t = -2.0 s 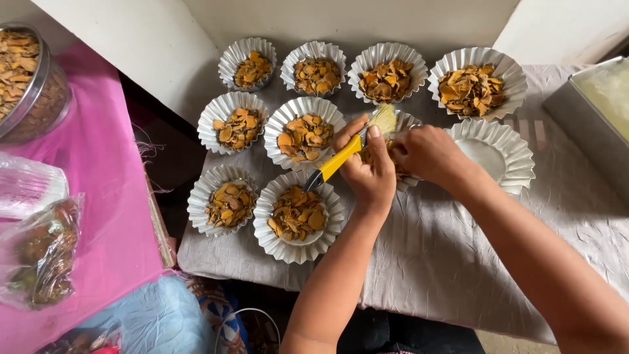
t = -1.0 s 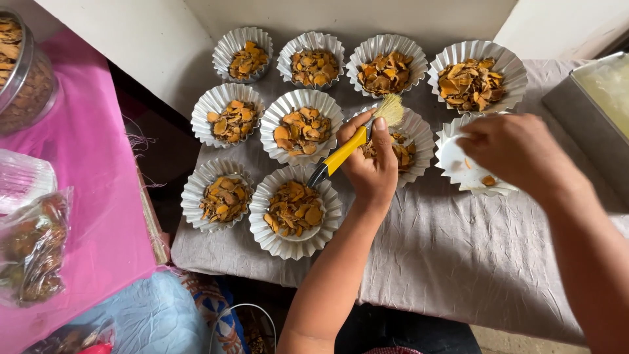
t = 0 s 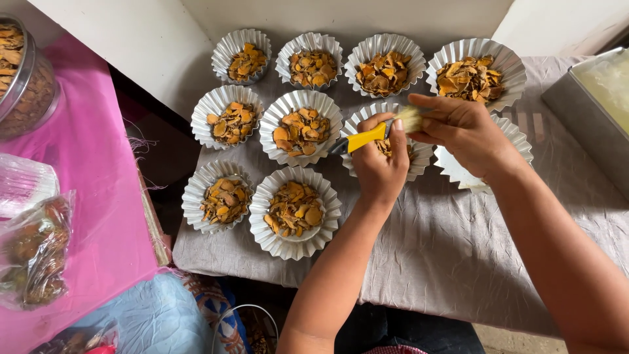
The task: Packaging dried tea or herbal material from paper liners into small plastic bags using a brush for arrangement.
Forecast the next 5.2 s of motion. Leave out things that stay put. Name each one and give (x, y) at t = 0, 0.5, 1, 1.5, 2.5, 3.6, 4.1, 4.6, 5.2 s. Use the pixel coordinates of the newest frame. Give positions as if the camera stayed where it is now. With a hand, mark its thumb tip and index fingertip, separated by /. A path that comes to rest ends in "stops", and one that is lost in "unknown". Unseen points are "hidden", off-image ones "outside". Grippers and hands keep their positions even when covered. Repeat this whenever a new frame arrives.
yellow-handled brush: (375, 133) (342, 133) (349, 130) (349, 130) (355, 130) (381, 137) (343, 134) (350, 133) (375, 143)
left hand: (400, 124)/(390, 117) (373, 120)/(363, 114) (379, 117)/(364, 109) (380, 117)/(366, 108) (382, 119)/(373, 112) (407, 129)/(405, 125) (374, 119)/(367, 115) (380, 119)/(367, 111) (403, 130)/(394, 119)
right hand: (420, 126)/(407, 99) (493, 137)/(473, 119) (401, 154)/(409, 155) (403, 155)/(414, 156) (487, 141)/(483, 133) (439, 129)/(430, 127) (446, 148)/(444, 147) (409, 156)/(421, 163) (432, 124)/(429, 122)

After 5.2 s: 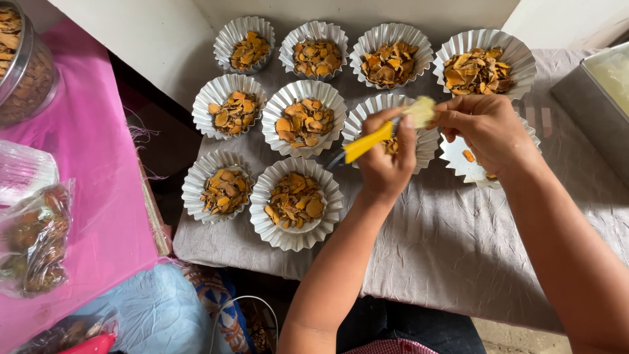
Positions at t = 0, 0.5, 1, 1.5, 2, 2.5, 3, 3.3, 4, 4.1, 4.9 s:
yellow-handled brush: (379, 136) (353, 125) (354, 126) (361, 126) (350, 125) (364, 127) (371, 116) (351, 123) (358, 126) (363, 120) (341, 125)
left hand: (408, 124)/(399, 112) (381, 111)/(373, 106) (385, 110)/(370, 102) (390, 113)/(382, 108) (379, 109)/(366, 102) (400, 117)/(389, 109) (395, 110)/(389, 106) (377, 108)/(371, 105) (391, 112)/(376, 103) (388, 109)/(380, 104) (372, 111)/(366, 107)
right hand: (437, 118)/(434, 115) (459, 134)/(457, 127) (409, 140)/(409, 134) (484, 128)/(483, 118) (392, 159)/(402, 155) (419, 117)/(415, 111) (503, 128)/(498, 116) (418, 129)/(413, 120) (415, 118)/(417, 111) (417, 115)/(418, 110) (480, 138)/(483, 130)

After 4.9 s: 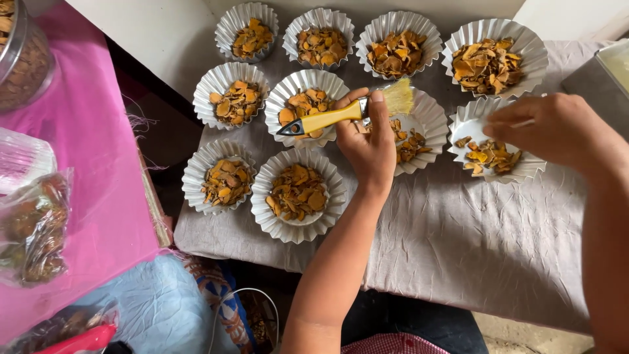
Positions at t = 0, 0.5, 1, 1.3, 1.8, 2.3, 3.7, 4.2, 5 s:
yellow-handled brush: (345, 114) (343, 112) (364, 109) (357, 111) (340, 118) (344, 117) (341, 112) (341, 112) (382, 110)
left hand: (377, 100)/(371, 96) (377, 96)/(365, 92) (388, 101)/(385, 97) (388, 101)/(383, 98) (370, 98)/(360, 94) (379, 100)/(368, 96) (377, 96)/(364, 91) (373, 95)/(360, 90) (409, 103)/(404, 97)
right hand: (486, 130)/(488, 122) (394, 138)/(406, 139) (439, 114)/(433, 107) (481, 122)/(477, 103) (395, 147)/(390, 139) (410, 129)/(413, 121) (413, 186)/(412, 187) (395, 149)/(402, 145) (441, 111)/(431, 100)

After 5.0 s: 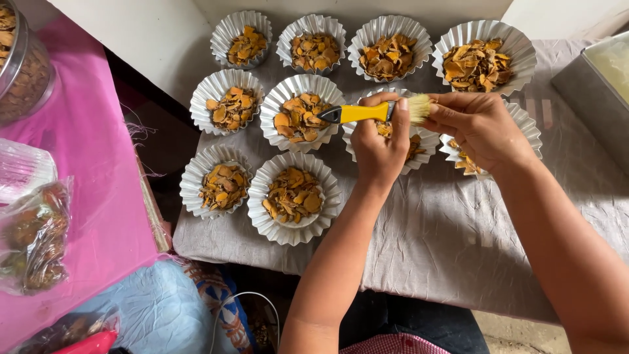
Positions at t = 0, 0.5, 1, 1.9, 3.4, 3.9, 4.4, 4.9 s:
yellow-handled brush: (374, 112) (342, 114) (345, 113) (347, 112) (375, 111) (372, 114) (370, 111) (388, 113)
left hand: (401, 105)/(396, 100) (371, 99)/(366, 95) (372, 98)/(364, 92) (375, 99)/(370, 95) (408, 106)/(406, 99) (399, 106)/(392, 99) (399, 104)/(391, 97) (419, 113)/(418, 110)
right hand: (433, 112)/(424, 101) (434, 133)/(441, 118) (403, 140)/(408, 135) (485, 142)/(475, 120) (444, 123)/(429, 109) (484, 125)/(471, 106) (421, 153)/(425, 130) (453, 124)/(444, 118)

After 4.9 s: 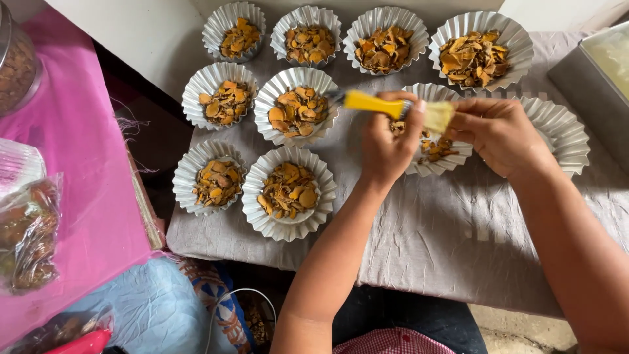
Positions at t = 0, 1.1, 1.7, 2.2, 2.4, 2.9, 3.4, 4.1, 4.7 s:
yellow-handled brush: (388, 106) (376, 101) (376, 102) (385, 102) (364, 99) (358, 101) (362, 102) (381, 103) (374, 101)
left hand: (419, 107)/(418, 104) (405, 96)/(396, 90) (405, 95)/(398, 89) (414, 100)/(409, 98) (396, 93)/(392, 91) (391, 93)/(386, 90) (394, 93)/(383, 85) (409, 95)/(402, 91) (402, 92)/(393, 84)
right hand: (453, 118)/(444, 112) (497, 115)/(502, 102) (432, 127)/(430, 118) (462, 103)/(460, 104) (513, 119)/(514, 110) (429, 140)/(431, 114) (425, 131)/(423, 122) (512, 121)/(507, 115) (419, 144)/(423, 136)

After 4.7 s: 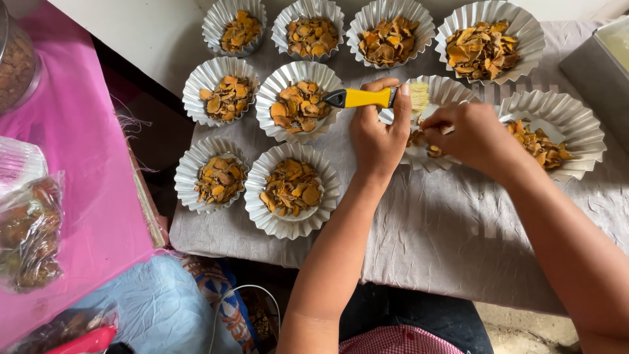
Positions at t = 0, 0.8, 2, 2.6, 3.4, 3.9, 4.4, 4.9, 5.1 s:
left hand: (404, 88)/(395, 79) (396, 88)/(389, 84) (407, 95)/(404, 93) (395, 89)/(389, 85) (392, 86)/(383, 81) (394, 87)/(383, 80) (400, 94)/(396, 90) (395, 92)/(390, 87) (397, 90)/(391, 87)
right hand: (422, 140)/(426, 132) (528, 134)/(524, 125) (455, 100)/(450, 98) (494, 122)/(503, 104) (400, 147)/(421, 127) (413, 138)/(414, 132) (443, 101)/(438, 96) (505, 101)/(498, 91) (535, 136)/(536, 122)

